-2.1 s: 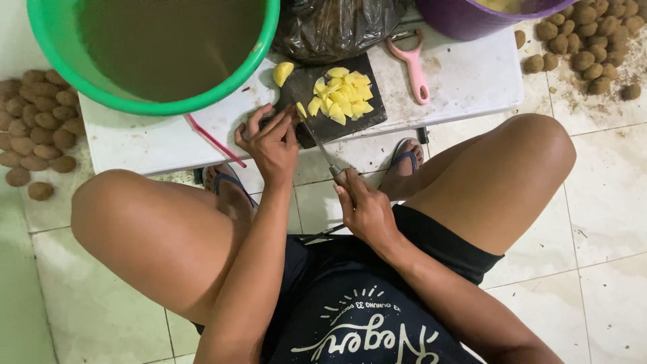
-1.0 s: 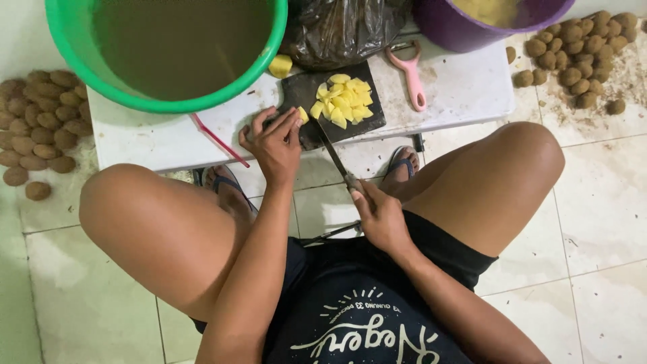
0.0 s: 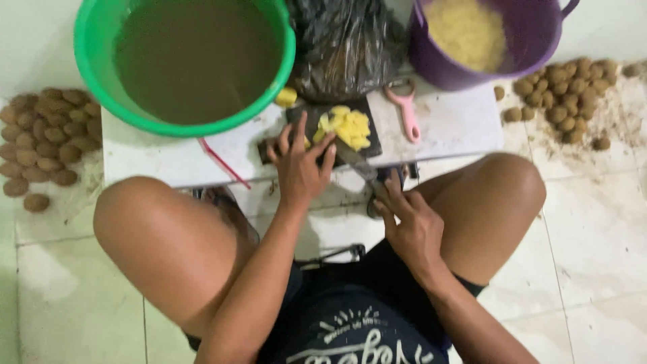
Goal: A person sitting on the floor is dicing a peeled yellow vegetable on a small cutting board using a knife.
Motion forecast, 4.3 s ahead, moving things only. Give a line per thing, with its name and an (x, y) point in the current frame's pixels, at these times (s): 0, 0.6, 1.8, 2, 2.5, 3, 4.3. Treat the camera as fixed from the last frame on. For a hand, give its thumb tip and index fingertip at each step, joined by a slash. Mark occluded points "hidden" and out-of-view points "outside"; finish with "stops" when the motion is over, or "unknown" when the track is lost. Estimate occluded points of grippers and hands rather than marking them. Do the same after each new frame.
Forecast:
kitchen knife: (364, 170) (362, 170) (331, 164) (332, 164) (334, 167) (336, 162) (331, 161)
peeled potato wedge: (305, 143) (307, 133) (311, 128) stops
left hand: (333, 146)/(335, 137) (305, 139)/(304, 127) (301, 138)/(305, 137) (301, 140)/(305, 137) (302, 136)/(306, 134) (305, 136)/(309, 129) (307, 131)/(308, 127)
right hand: (377, 205)/(386, 182) (373, 204)/(381, 192) (342, 198)/(348, 177) (344, 200)/(348, 178) (342, 199)/(347, 179) (341, 187)/(347, 171) (338, 187)/(343, 170)

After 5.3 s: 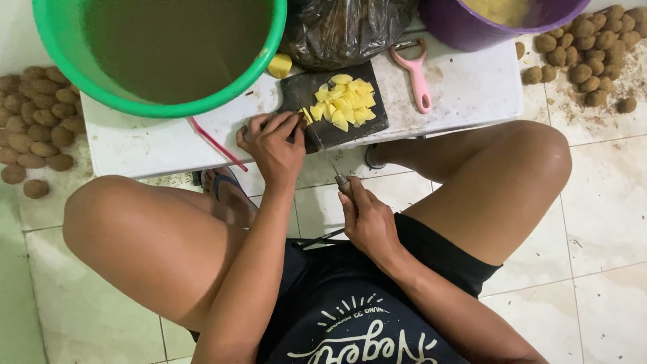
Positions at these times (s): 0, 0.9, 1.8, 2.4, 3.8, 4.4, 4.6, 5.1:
right hand: (340, 194)/(345, 173) (351, 203)/(357, 186) (339, 195)/(347, 174) (333, 187)/(342, 168) (334, 188)/(341, 167) (356, 190)/(360, 175) (350, 189)/(358, 171) (345, 193)/(349, 171)

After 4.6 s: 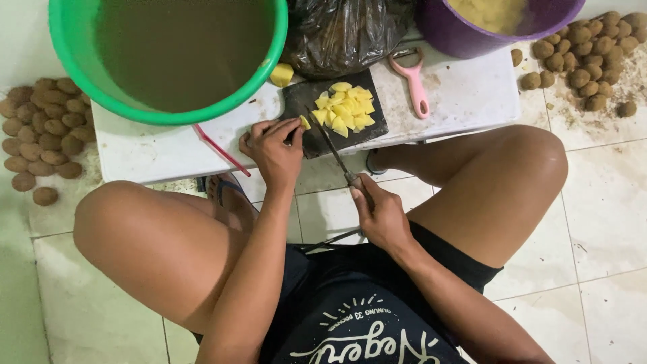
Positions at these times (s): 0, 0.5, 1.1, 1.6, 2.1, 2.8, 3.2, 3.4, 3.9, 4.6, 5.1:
kitchen knife: (337, 157) (334, 165) (327, 157) (338, 162) (332, 171) (330, 163) (329, 154) (334, 157) (334, 166) (330, 164) (327, 157)
right hand: (351, 192)/(358, 174) (346, 195)/(349, 175) (336, 183)/(342, 166) (352, 198)/(359, 183) (342, 201)/(347, 180) (337, 190)/(343, 170) (341, 186)/(346, 172) (356, 188)/(350, 181) (348, 194)/(352, 175) (339, 192)/(344, 172) (335, 182)/(341, 166)

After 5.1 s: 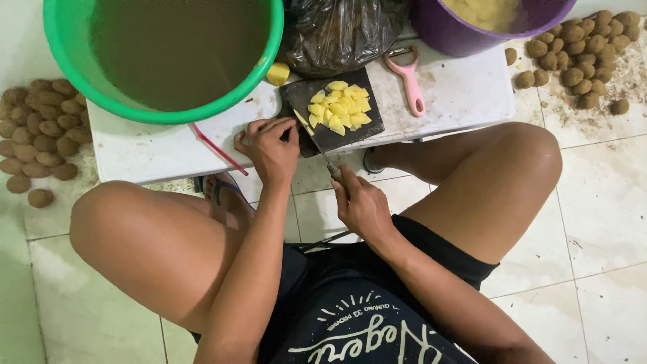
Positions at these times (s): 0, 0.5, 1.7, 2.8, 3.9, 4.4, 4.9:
right hand: (333, 181)/(339, 165) (350, 204)/(355, 189) (348, 198)/(352, 184) (346, 197)/(351, 176) (333, 190)/(339, 169) (344, 199)/(351, 186) (340, 196)/(347, 178)

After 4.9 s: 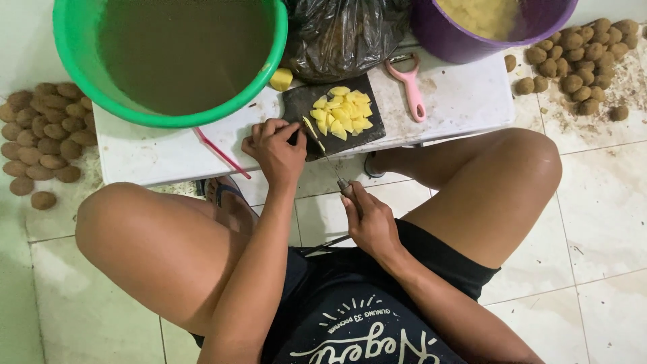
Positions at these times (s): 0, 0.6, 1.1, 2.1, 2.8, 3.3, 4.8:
kitchen knife: (334, 169) (333, 163) (354, 161) (385, 149) (340, 161) (342, 164) (351, 150)
peeled potato wedge: (281, 79) (281, 79) (281, 79) (281, 79) (281, 79) (296, 98) hidden
left hand: (300, 130)/(299, 127) (302, 129)/(303, 125) (309, 127)/(310, 124) (319, 124)/(313, 116) (290, 109)/(277, 86) (301, 103)/(290, 87) (343, 143)/(343, 132)
right hand: (342, 198)/(350, 181) (341, 192)/(349, 174) (364, 192)/(371, 172) (401, 189)/(411, 165) (351, 193)/(354, 174) (354, 200)/(359, 178) (365, 186)/(373, 165)

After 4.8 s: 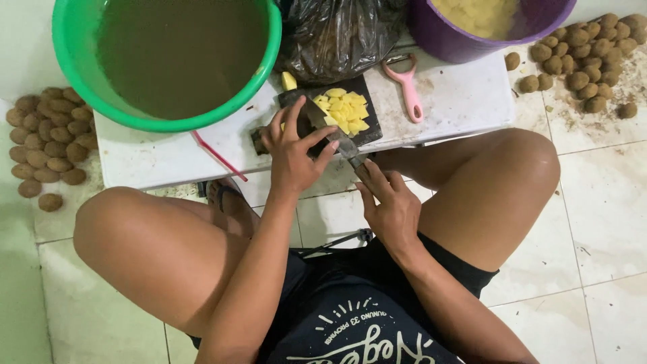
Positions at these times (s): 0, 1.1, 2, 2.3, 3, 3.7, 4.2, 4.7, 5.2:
kitchen knife: (345, 147) (386, 159) (336, 157) (334, 157) (335, 156) (324, 158) (320, 159) (321, 161) (317, 156)
peeled potato wedge: hidden (283, 134) (289, 123) (286, 124) (294, 125) (299, 121) stops
left hand: (337, 139)/(336, 129) (344, 123)/(343, 112) (294, 132)/(287, 110) (296, 131)/(288, 112) (296, 135)/(287, 123) (291, 124)/(294, 122) stops
right hand: (359, 182)/(366, 161) (408, 196)/(416, 177) (361, 186)/(359, 174) (360, 187)/(358, 174) (356, 190)/(359, 177) (335, 189)/(341, 169) (333, 192)/(337, 170) (331, 189)/(336, 168) (326, 183)/(331, 164)

